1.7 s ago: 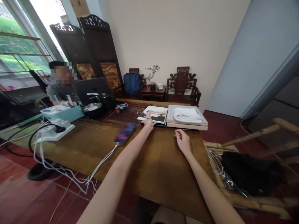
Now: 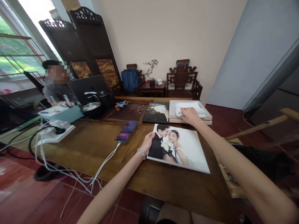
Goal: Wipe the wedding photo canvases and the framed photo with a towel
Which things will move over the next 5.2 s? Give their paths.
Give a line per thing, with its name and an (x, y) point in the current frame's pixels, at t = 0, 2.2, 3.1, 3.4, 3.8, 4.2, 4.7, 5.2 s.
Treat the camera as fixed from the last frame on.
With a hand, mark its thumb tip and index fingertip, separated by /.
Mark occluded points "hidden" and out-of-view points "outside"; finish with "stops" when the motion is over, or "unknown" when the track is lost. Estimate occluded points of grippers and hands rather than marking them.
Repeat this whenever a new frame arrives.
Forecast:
folded white towel: (190, 111) (214, 145) (196, 151) (194, 131) (202, 162) (194, 138) (204, 173) (192, 133)
left hand: (157, 133)/(158, 135) (159, 134)/(157, 130) (164, 145)/(163, 135) (162, 143)/(163, 134) stops
right hand: (183, 115)/(181, 112) (221, 135)/(223, 137) (202, 168)/(192, 165) (196, 140)/(187, 136) (206, 181)/(194, 177) (199, 150)/(188, 144) (207, 193)/(197, 194) (194, 145)/(182, 139)

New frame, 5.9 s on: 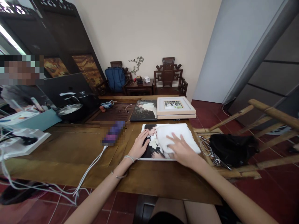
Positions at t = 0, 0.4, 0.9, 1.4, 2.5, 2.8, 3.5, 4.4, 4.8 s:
folded white towel: (177, 138) (177, 133) (175, 146) (174, 138) (174, 156) (176, 147) (168, 152) (181, 127) (188, 161)
left hand: (149, 139)/(151, 131) (149, 138)/(151, 131) (148, 138)/(151, 131) (148, 138)/(151, 131) (148, 138)/(151, 131) (148, 138)/(152, 131) (144, 135)/(148, 128) (149, 139)/(152, 132) (149, 139)/(151, 132)
right hand: (177, 152)/(167, 149) (176, 147)/(168, 144) (173, 161)/(166, 160) (170, 151)/(164, 149) (165, 172)/(162, 173) (175, 163)/(167, 162) (171, 169)/(161, 169) (183, 137)/(175, 134) (192, 182)/(181, 181)

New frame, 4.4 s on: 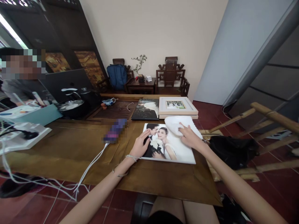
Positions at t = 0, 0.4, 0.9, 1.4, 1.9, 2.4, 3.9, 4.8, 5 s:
folded white towel: (182, 128) (188, 162) (183, 129) (186, 152) (184, 135) (183, 148) (185, 142) (178, 129) (181, 151)
right hand: (185, 137)/(176, 134) (192, 182)/(181, 181) (185, 140)/(175, 136) (190, 172)/(178, 170) (185, 148)/(176, 145) (185, 166)/(175, 165) (186, 160)/(176, 157) (178, 142)/(170, 138) (180, 171)/(173, 171)

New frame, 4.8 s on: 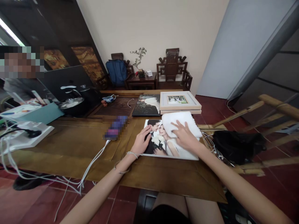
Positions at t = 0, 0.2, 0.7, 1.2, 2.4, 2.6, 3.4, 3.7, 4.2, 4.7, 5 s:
folded white towel: (180, 125) (184, 147) (177, 129) (180, 151) (179, 150) (178, 130) (190, 144) (166, 122) (178, 121) (193, 161) (184, 129)
right hand: (181, 138)/(172, 134) (183, 167)/(176, 167) (174, 141)/(166, 137) (175, 170)/(168, 169) (179, 168)/(169, 167) (174, 142)/(167, 138) (192, 162)/(180, 159) (165, 131)/(159, 129) (179, 127)/(173, 125) (200, 185)/(189, 185) (186, 139)/(177, 136)

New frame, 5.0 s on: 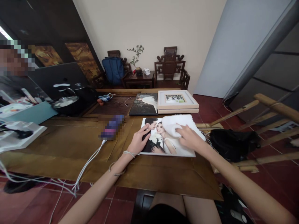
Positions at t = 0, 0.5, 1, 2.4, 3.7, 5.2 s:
folded white towel: (182, 128) (186, 140) (181, 128) (182, 123) (186, 159) (181, 123)
right hand: (183, 138)/(175, 135) (190, 158)/(179, 156) (183, 142)/(174, 138) (184, 133)/(176, 130) (192, 183)/(181, 183) (182, 136)/(173, 131)

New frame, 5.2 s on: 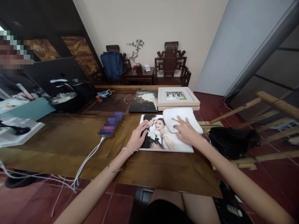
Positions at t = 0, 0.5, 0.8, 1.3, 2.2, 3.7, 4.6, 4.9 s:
folded white towel: (181, 121) (186, 142) (180, 118) (189, 154) (186, 151) (181, 119) (179, 132) (175, 117)
right hand: (182, 134)/(173, 129) (189, 162)/(178, 160) (181, 126)/(174, 123) (193, 177)/(183, 177) (190, 174)/(179, 173) (184, 127)/(177, 126) (182, 149)/(172, 146) (176, 126)/(168, 123)

